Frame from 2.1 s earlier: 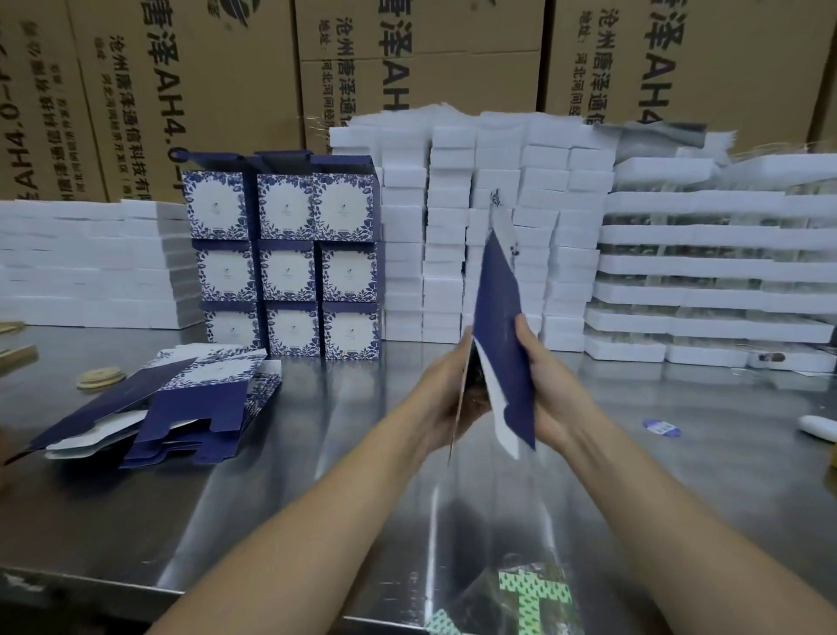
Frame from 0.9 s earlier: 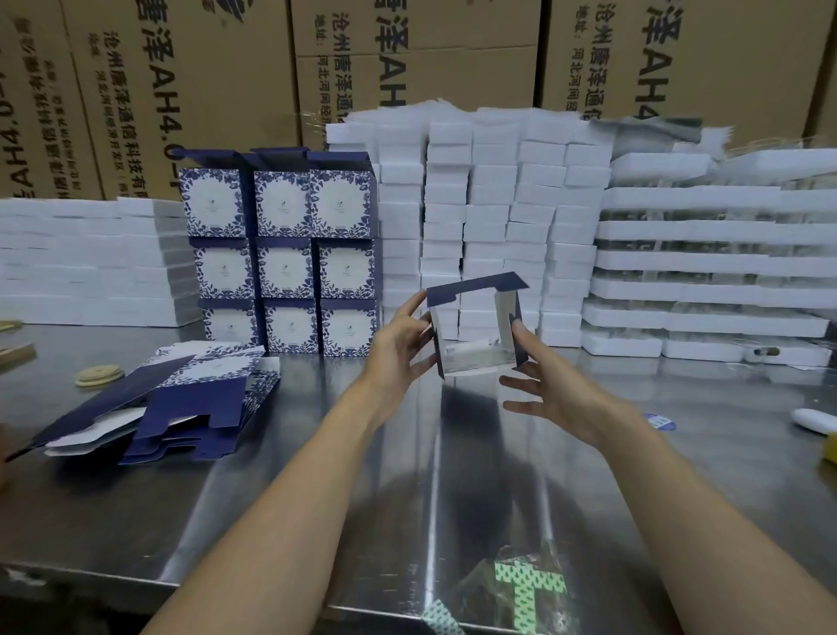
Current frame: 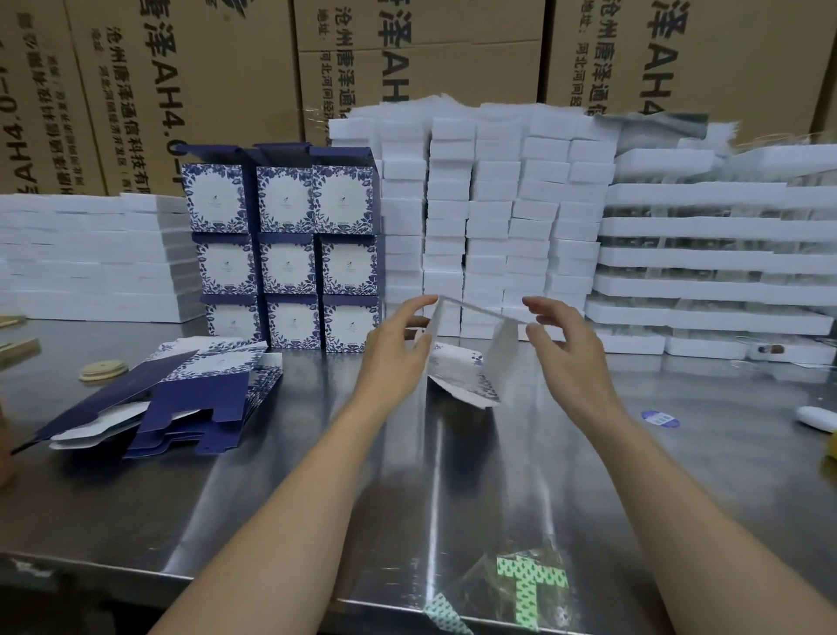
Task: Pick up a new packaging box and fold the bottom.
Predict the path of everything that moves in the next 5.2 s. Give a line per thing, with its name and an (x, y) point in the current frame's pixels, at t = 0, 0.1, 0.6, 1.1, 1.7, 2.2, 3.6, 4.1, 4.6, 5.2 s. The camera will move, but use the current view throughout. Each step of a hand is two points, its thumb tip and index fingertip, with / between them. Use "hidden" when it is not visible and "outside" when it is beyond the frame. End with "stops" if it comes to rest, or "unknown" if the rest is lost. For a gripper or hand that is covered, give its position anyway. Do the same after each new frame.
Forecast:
navy and white floral packaging box: (469, 351) (473, 341) (467, 368) (481, 378) (526, 302) (481, 306) (474, 328) (498, 324) (486, 325) (484, 319)
left hand: (423, 336)/(435, 296) (424, 328)/(432, 289) (435, 318)/(450, 287) (454, 309)/(461, 278) (417, 367)/(422, 363) (479, 354)/(475, 378) (432, 330)/(449, 341) (455, 329)/(459, 345) (447, 331)/(467, 342) (444, 331)/(475, 350)
right hand: (531, 326)/(522, 299) (524, 323)/(512, 297) (490, 348)/(504, 319) (515, 361)/(520, 365) (518, 347)/(529, 360) (482, 347)/(489, 372) (465, 378)/(457, 384) (471, 385)/(466, 387) (480, 375)/(469, 381) (489, 367)/(480, 380)

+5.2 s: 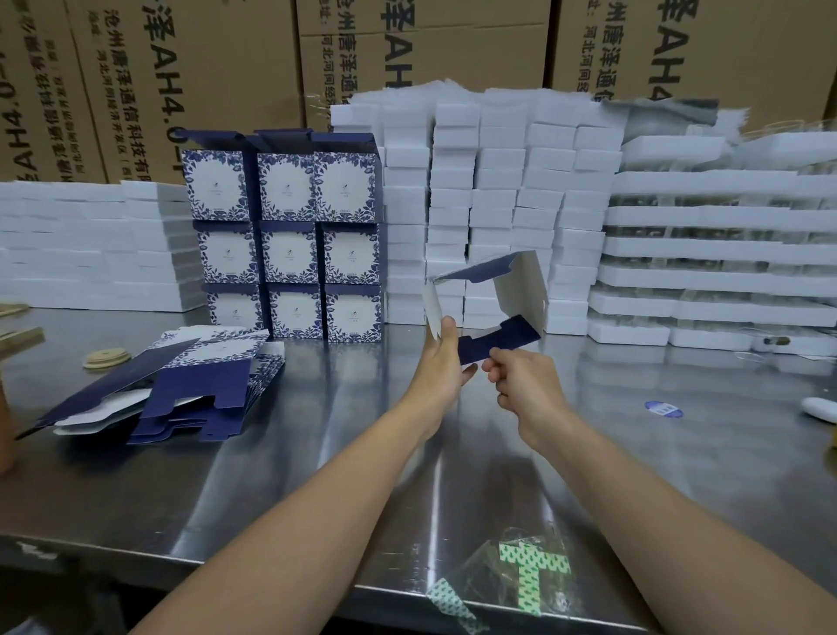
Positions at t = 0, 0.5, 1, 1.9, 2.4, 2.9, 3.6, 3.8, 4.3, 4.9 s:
navy and white floral packaging box: (488, 308) (485, 308) (478, 306) (487, 302) (482, 302) (493, 305) (442, 326) (451, 322) (459, 317) (484, 313)
left hand: (447, 320)/(478, 339) (442, 317)/(453, 323) (436, 312)/(440, 315) (439, 311)/(443, 308) (435, 308)/(444, 308) (448, 315)/(461, 316) (417, 350)/(395, 317) (427, 353)/(411, 306) (419, 340)/(412, 300) (432, 329)/(428, 292)
right hand: (492, 356)/(483, 369) (497, 355)/(487, 371) (500, 344)/(491, 363) (514, 342)/(512, 366) (498, 342)/(487, 370) (474, 348)/(469, 372) (488, 326)/(516, 360) (514, 309)/(536, 357) (543, 325)/(527, 306) (530, 319)/(552, 311)

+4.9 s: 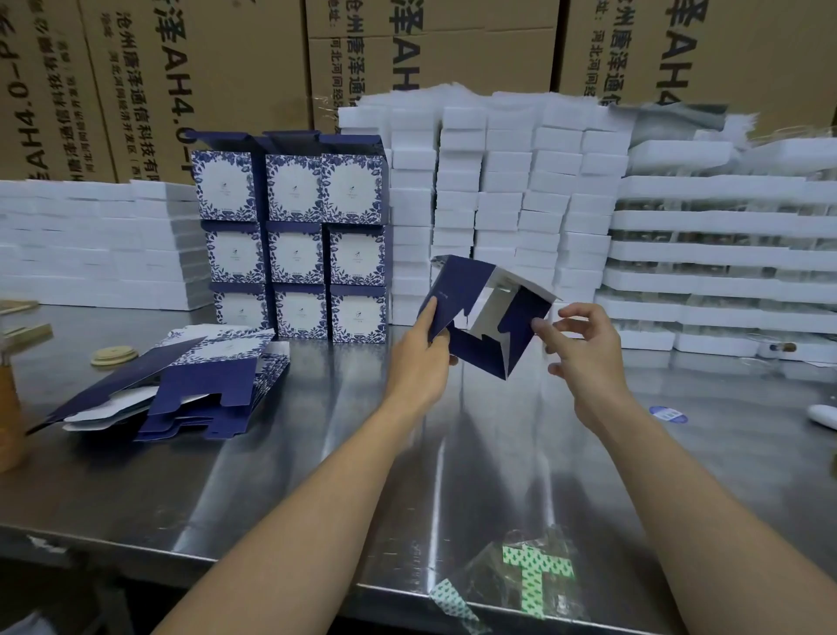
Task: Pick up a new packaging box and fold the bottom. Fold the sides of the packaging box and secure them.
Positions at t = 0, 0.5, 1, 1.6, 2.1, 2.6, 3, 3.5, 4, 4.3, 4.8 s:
navy and white floral packaging box: (489, 316) (506, 280) (496, 280) (509, 285) (489, 285) (496, 284) (495, 291) (471, 350) (479, 350) (441, 319) (458, 291)
left hand: (437, 331)/(434, 294) (459, 303)/(421, 269) (468, 338)/(474, 354) (467, 343)/(462, 362) (466, 341)/(456, 362) (463, 342)/(458, 362) (459, 347)/(458, 362) (442, 309)/(450, 292) (458, 330)/(448, 319) (411, 328)/(408, 342) (457, 332)/(462, 337)
right hand: (535, 322)/(557, 314) (541, 335)/(526, 352) (497, 336)/(488, 355) (484, 343)/(479, 364) (499, 345)/(488, 363) (512, 345)/(505, 362) (499, 342)/(489, 362) (509, 362)/(500, 386) (524, 314)/(527, 376) (492, 327)/(496, 316) (489, 342)/(473, 365)

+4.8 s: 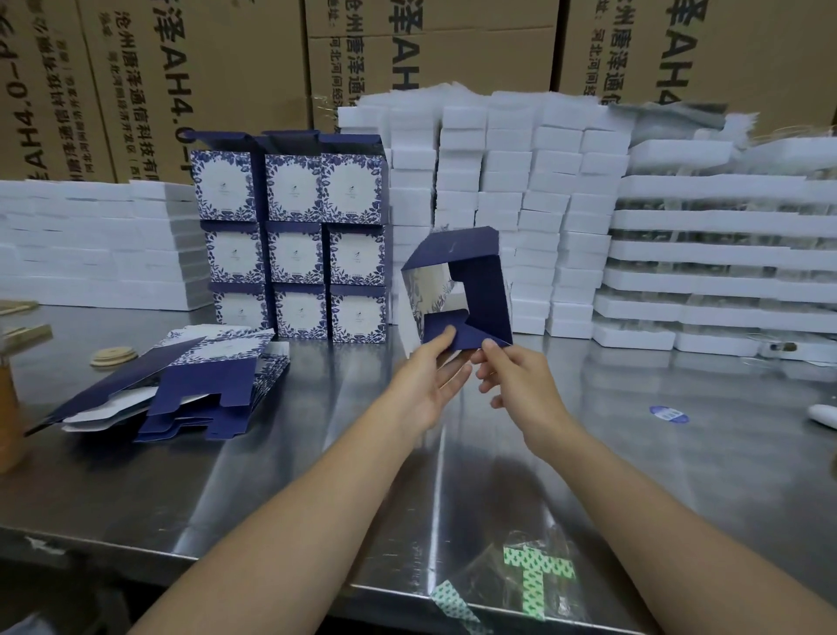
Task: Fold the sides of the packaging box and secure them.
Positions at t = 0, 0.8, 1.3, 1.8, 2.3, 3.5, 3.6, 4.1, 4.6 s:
navy and white floral packaging box: (458, 291) (468, 278) (474, 275) (492, 280) (491, 281) (481, 288) (476, 311) (476, 323) (467, 330)
left hand: (457, 332)/(462, 337) (438, 333)/(439, 356) (458, 329)/(454, 361) (477, 336)/(466, 375) (448, 331)/(454, 359) (442, 350)/(439, 330) (434, 331)/(409, 300) (484, 358)/(452, 325) (447, 351)/(428, 341)
right hand: (489, 342)/(473, 365) (500, 339)/(484, 361) (492, 342)/(482, 360) (491, 342)/(488, 362) (481, 338)/(491, 367) (523, 328)/(507, 361) (524, 333)/(513, 365) (520, 342)/(515, 326) (493, 361)/(507, 335)

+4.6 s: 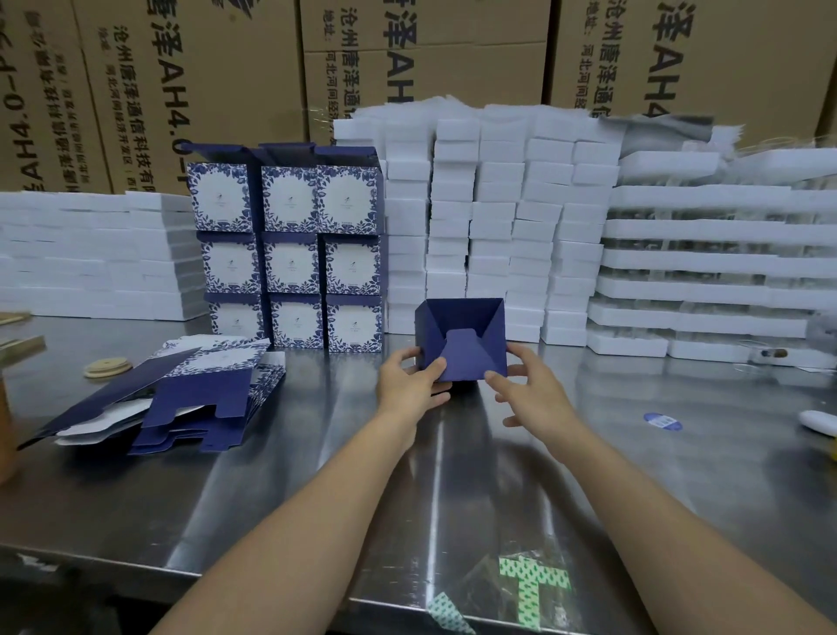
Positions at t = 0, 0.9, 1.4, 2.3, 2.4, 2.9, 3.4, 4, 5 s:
navy and white floral packaging box: (462, 339) (493, 302) (488, 306) (485, 311) (483, 311) (486, 307) (478, 299) (475, 373) (470, 377)
left hand: (443, 361)/(424, 350) (462, 353)/(465, 375) (468, 360)/(460, 381) (445, 366)/(445, 373) (445, 364)/(446, 374) (442, 361)/(437, 369) (463, 358)/(457, 372) (454, 368)/(440, 335) (452, 388)/(442, 357)
right hand: (488, 370)/(502, 344) (492, 352)/(483, 372) (484, 365)/(484, 380) (505, 372)/(509, 380) (510, 373)/(512, 378) (506, 372)/(508, 378) (489, 364)/(489, 377) (491, 371)/(505, 350) (492, 383)/(497, 350)

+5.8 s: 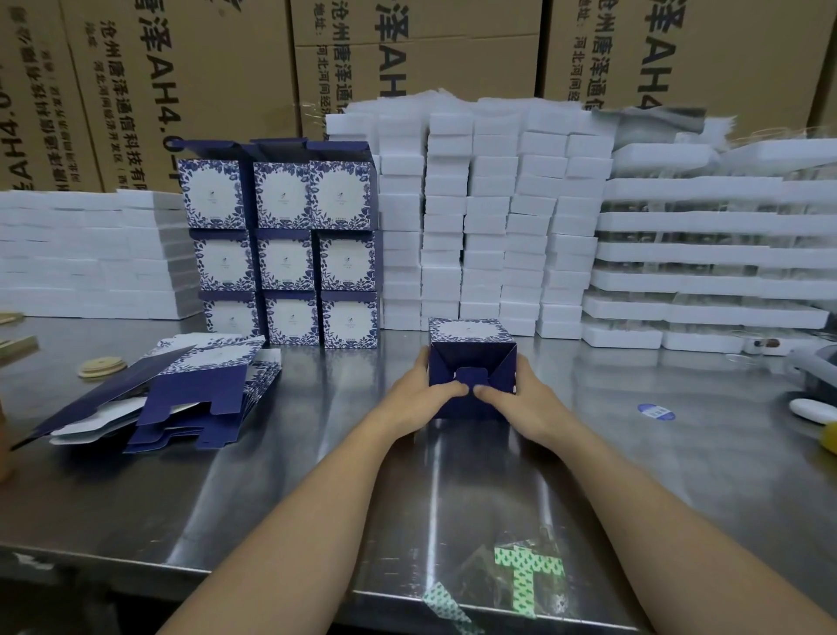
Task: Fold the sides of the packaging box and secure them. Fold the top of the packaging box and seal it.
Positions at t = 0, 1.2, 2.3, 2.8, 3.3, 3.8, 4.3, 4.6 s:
navy and white floral packaging box: (471, 367) (470, 369) (483, 349) (478, 339) (472, 339) (494, 328) (536, 357) (540, 356)
left hand: (468, 389)/(457, 359) (462, 369)/(442, 340) (412, 304)/(431, 312) (437, 314)/(446, 314) (399, 317)/(404, 336) (421, 309)/(433, 318) (463, 327)/(469, 335) (465, 328)/(473, 334)
right hand: (477, 386)/(488, 354) (478, 366)/(494, 360) (530, 322)/(514, 314) (521, 320)/(492, 320) (545, 323)/(534, 339) (455, 346)/(462, 366) (481, 364)/(479, 376) (488, 364)/(487, 383)

